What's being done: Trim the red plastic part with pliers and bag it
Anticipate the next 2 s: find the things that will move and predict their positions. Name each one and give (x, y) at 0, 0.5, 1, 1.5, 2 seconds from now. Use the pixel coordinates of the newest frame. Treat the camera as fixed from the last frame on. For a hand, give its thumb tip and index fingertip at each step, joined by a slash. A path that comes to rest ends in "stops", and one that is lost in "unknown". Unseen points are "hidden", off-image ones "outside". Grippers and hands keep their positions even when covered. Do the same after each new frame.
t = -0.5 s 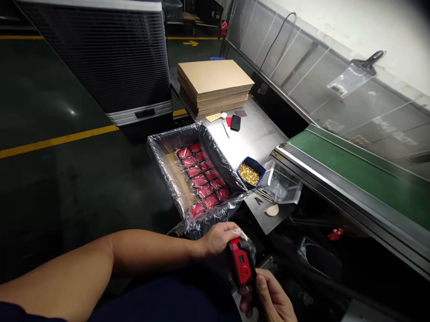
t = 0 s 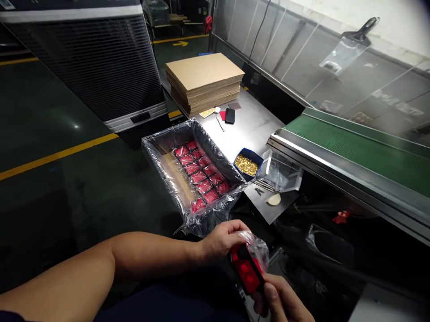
red and black plastic part: (247, 268) (246, 274) (239, 281) (239, 280) hidden
small clear plastic bag: (257, 250) (253, 254) (250, 257) (249, 255) (255, 255)
left hand: (252, 238)/(251, 238) (252, 243)/(238, 250) (252, 250)/(241, 262) (250, 251)/(239, 260) unknown

